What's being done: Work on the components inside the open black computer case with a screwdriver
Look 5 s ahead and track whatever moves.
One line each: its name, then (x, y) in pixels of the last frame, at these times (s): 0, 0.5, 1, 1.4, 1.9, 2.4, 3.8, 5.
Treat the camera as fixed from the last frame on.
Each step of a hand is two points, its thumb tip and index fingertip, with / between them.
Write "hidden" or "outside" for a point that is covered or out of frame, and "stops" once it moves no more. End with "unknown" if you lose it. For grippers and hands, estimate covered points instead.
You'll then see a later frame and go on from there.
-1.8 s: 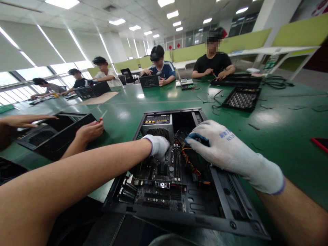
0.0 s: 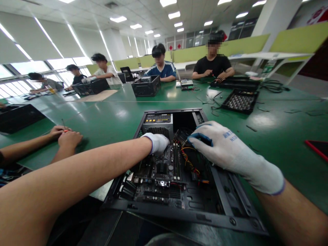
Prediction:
black computer case with dark motherboard: (178, 169) (178, 169) (178, 169) (178, 169) (178, 169) (178, 169) (178, 169) (169, 169)
left hand: (161, 155)/(166, 150) (161, 156)/(166, 150) (161, 157)/(168, 150) (160, 161)/(165, 153) (161, 161)/(169, 150) (160, 154)/(164, 150) (160, 155)/(164, 151) (173, 154)/(173, 143)
right hand: (188, 140)/(192, 143) (188, 139)/(191, 143) (188, 140)/(191, 143) (188, 139)/(191, 142) (188, 139)/(191, 142) (188, 139)/(191, 142) (189, 140)/(192, 143) (212, 141)/(218, 125)

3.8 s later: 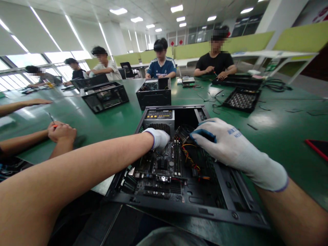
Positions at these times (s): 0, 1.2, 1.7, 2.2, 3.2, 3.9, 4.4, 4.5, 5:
black computer case with dark motherboard: (179, 164) (171, 165) (140, 145) (102, 135) (60, 126) stops
black computer case with green motherboard: (154, 94) (154, 94) (154, 94) (154, 94) (155, 96) (157, 125) (167, 146) (169, 151) (167, 162)
left hand: (161, 151)/(165, 147) (175, 150)/(175, 139) (145, 195)/(140, 187) (174, 161)/(171, 161) (173, 165)/(172, 160) (151, 141)/(151, 144) (158, 166)/(150, 171) (158, 176)/(149, 182) (157, 196)/(151, 201)
right hand: (192, 136)/(194, 140) (215, 137)/(221, 122) (176, 131)/(176, 118) (126, 123)/(128, 115) (161, 98)/(164, 93) (172, 138)/(181, 142) (187, 178)/(195, 182) (190, 190)/(192, 188) (189, 184)/(194, 179)

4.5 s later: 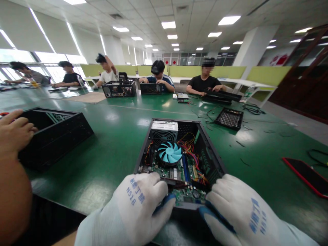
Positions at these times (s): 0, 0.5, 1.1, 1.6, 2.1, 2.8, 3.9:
black computer case with green motherboard: (178, 167) (177, 179) (181, 182) (181, 180) (183, 181) stops
teal CPU cooler fan: (170, 152) (170, 152) (166, 159) (185, 149) (184, 142) (188, 142) (188, 142)
left hand: (171, 195)/(161, 202) (172, 218)/(165, 225) (173, 215)/(164, 225) (172, 214)/(163, 224) (172, 217)/(164, 225) (175, 183)/(175, 180) (169, 169)/(170, 160)
right hand: (203, 210)/(204, 208) (203, 204)/(206, 197) (173, 167)/(172, 170) (187, 166)/(192, 167) (186, 151)/(189, 148) (191, 153)/(197, 153) (193, 155)/(198, 154)

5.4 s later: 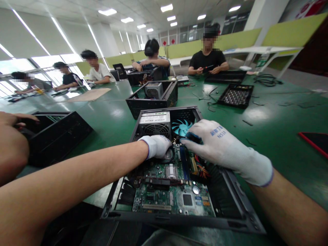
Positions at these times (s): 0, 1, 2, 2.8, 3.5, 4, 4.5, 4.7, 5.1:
black computer case with green motherboard: (177, 171) (177, 171) (177, 171) (158, 169) (80, 149) (44, 139) stops
black computer case with red expansion card: (153, 97) (153, 97) (153, 97) (153, 97) (153, 97) (150, 102) (144, 106) (144, 112) (145, 130)
left hand: (166, 157)/(167, 150) (162, 151)/(164, 145) (166, 162)/(167, 151) (149, 166)/(149, 163) (127, 173)/(136, 170) (140, 168)/(148, 163) (135, 165)/(139, 159) (133, 165)/(138, 160) (118, 155)/(122, 154)
right hand: (182, 141)/(191, 140) (182, 141)/(189, 139) (181, 140)/(188, 139) (193, 144)/(194, 128) unknown

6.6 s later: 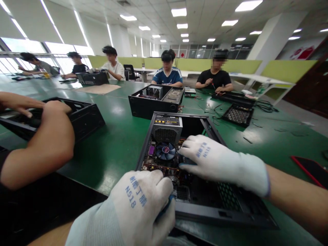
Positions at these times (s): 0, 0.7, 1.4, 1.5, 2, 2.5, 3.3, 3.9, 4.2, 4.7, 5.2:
dark blue CPU cooler fan: (166, 151) (175, 148) (189, 138) (188, 137) (194, 137) stops
left hand: (170, 196)/(164, 204) (169, 197)/(164, 203) (167, 194)/(164, 200) (168, 193)/(167, 198) (179, 159)/(180, 148) (167, 158)/(171, 151) (168, 155)/(170, 151) (167, 156)/(169, 151) (166, 156)/(168, 151) (168, 155)/(169, 150) (165, 152)/(169, 148)
right hand: (181, 167)/(182, 159) (184, 157)/(182, 156) (186, 139)/(190, 137) (185, 137)/(191, 135) (202, 140)/(201, 139) (204, 141)/(202, 140) (204, 141)/(202, 140) (204, 141)/(203, 142) stops

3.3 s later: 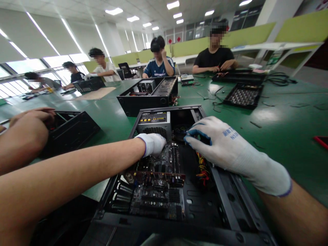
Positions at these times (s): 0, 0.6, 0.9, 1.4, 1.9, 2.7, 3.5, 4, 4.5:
black computer case with red expansion card: (177, 175) (177, 175) (177, 175) (177, 175) (177, 175) (177, 175) (170, 169) (145, 165) hidden
left hand: (159, 155)/(162, 150) (159, 155)/(162, 150) (158, 156)/(161, 150) (159, 154)/(162, 148) (155, 152)/(161, 147) (159, 160)/(164, 154) (172, 155)/(171, 146) (132, 166)/(135, 162) (146, 184)/(152, 180)
right hand: (186, 138)/(188, 136) (186, 139)/(189, 138) (185, 139)/(189, 138) (186, 139)/(189, 138) (185, 139)/(189, 139) (185, 139)/(188, 139) (206, 140)/(212, 119) (182, 144)/(180, 130) unknown

